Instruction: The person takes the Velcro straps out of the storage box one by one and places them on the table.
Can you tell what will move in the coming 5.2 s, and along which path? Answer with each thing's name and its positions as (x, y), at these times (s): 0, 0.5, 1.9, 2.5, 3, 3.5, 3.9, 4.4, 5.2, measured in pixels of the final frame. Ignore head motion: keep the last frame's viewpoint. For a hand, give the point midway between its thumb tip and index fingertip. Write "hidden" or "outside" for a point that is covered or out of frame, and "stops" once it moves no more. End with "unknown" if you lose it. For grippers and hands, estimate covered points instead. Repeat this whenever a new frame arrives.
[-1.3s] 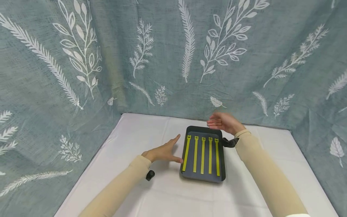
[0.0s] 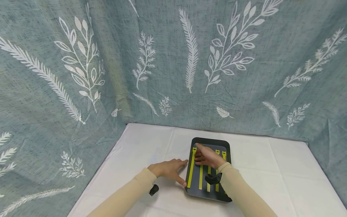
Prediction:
yellow Velcro strap: (191, 168) (191, 169) (190, 168) (192, 169) (192, 165) (192, 156) (193, 150) (195, 142) (208, 140)
right hand: (189, 147) (186, 149) (183, 151) (183, 151) (186, 148) (187, 141) (187, 136) (189, 131) (201, 125)

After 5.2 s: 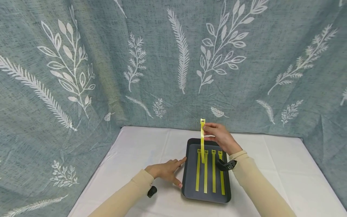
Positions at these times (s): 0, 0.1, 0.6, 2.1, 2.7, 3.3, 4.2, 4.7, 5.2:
yellow Velcro strap: (202, 141) (204, 141) (220, 141) (240, 159) (238, 163) (237, 162) (237, 161) (236, 163) (236, 165)
right hand: (195, 126) (197, 126) (212, 124) (230, 142) (229, 147) (229, 145) (227, 143) (226, 147) (226, 149)

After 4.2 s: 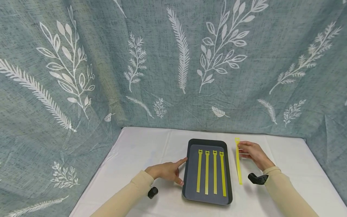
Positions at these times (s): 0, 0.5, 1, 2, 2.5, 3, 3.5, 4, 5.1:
yellow Velcro strap: (238, 162) (238, 163) (237, 165) (239, 169) (242, 166) (239, 167) (235, 169) (232, 166) (232, 166)
right hand: (228, 143) (227, 146) (228, 149) (228, 155) (228, 156) (228, 154) (228, 153) (228, 140) (201, 124)

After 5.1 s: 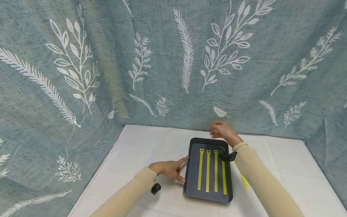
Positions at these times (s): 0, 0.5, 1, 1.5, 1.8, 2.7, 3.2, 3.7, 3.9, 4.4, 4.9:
yellow Velcro strap: (200, 169) (200, 169) (200, 169) (199, 171) (198, 172) (190, 171) stops
right hand: (203, 124) (196, 138) (195, 148) (192, 153) (191, 156) (184, 157) stops

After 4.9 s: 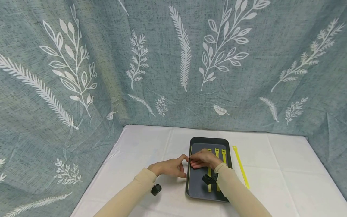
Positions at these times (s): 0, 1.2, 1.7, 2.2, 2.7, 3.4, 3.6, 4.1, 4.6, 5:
yellow Velcro strap: (190, 168) (196, 156) (204, 147) (210, 141) (222, 134) (240, 134) (247, 134) (252, 138) (254, 141) (256, 144)
left hand: (181, 167) (181, 167) (181, 168) (181, 168) (181, 168) (182, 168) (182, 166) (186, 162) stops
right hand: (182, 157) (188, 145) (195, 137) (201, 129) (211, 122) (229, 122) (236, 122) (240, 125) (242, 129) (244, 132)

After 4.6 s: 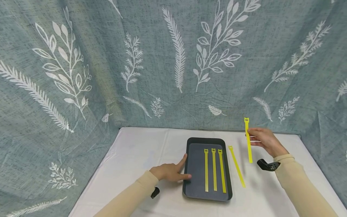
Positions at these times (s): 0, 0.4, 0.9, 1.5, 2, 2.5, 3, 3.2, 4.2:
yellow Velcro strap: (248, 140) (250, 143) (254, 151) (249, 159) (246, 162) stops
right hand: (237, 129) (239, 132) (242, 141) (237, 148) (235, 151) stops

